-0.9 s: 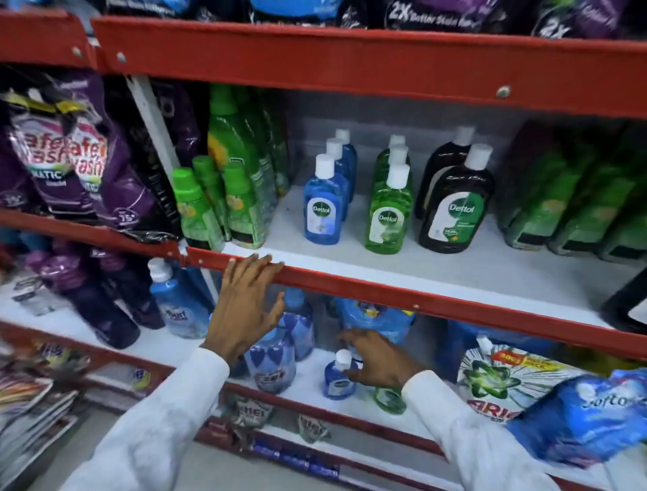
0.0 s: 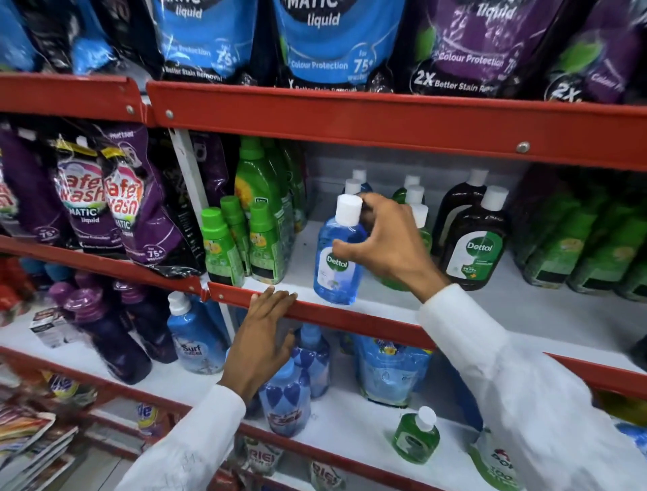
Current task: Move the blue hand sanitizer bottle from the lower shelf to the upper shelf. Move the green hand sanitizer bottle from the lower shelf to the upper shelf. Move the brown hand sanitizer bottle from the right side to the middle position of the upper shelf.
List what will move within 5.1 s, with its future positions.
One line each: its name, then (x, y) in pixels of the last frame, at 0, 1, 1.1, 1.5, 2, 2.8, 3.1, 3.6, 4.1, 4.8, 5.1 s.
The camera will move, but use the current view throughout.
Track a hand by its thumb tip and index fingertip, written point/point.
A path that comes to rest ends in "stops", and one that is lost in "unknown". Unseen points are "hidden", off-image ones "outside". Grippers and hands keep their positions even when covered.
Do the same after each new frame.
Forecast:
blue Dettol bottle: (340, 253) (326, 258) stops
green Dettol bottle: (416, 436) (416, 436) (416, 436) (423, 425) (426, 264) (399, 274) stops
brown Dettol bottle: (640, 351) (640, 351) (640, 351) (640, 351) (640, 351) (640, 351) (640, 351) outside (536, 280) (509, 281) (500, 280)
left hand: (290, 332)/(292, 293) (371, 341)/(373, 309) (373, 341)/(371, 309) (361, 340)/(364, 303) (363, 340)/(360, 306) (412, 353)/(411, 323) (456, 348)/(451, 332) (463, 345)/(450, 330) (441, 346)/(442, 329) (472, 318)/(457, 299) (466, 316)/(456, 300)
right hand: (337, 249)/(346, 220) (435, 348)/(434, 325) (429, 400)/(425, 373) (421, 432)/(423, 402) (423, 261)/(442, 225) (467, 282)/(492, 251) (629, 307)/outside (630, 307)/outside (459, 280)/(528, 270) (499, 323)/(507, 302) (496, 324)/(508, 302)

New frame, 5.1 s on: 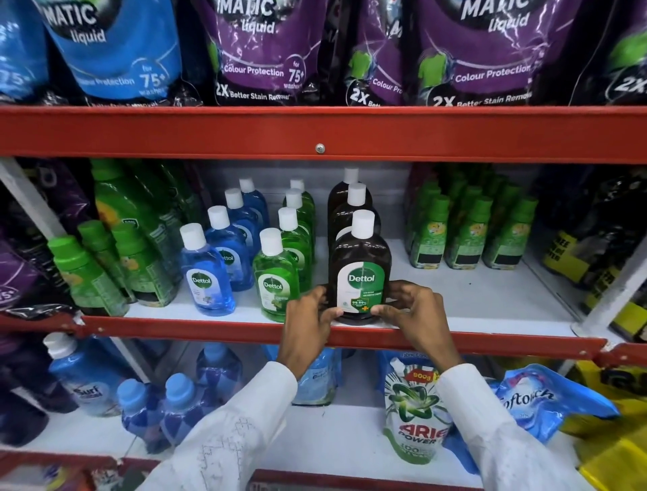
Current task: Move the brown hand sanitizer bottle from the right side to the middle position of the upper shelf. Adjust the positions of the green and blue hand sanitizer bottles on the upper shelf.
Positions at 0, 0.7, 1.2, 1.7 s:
left hand: (342, 308)/(334, 295) (265, 306)/(265, 297) (277, 303)/(267, 284) (278, 305)/(268, 279)
right hand: (371, 311)/(383, 289) (356, 296)/(372, 294) (300, 301)/(302, 289) (303, 302)/(311, 285)

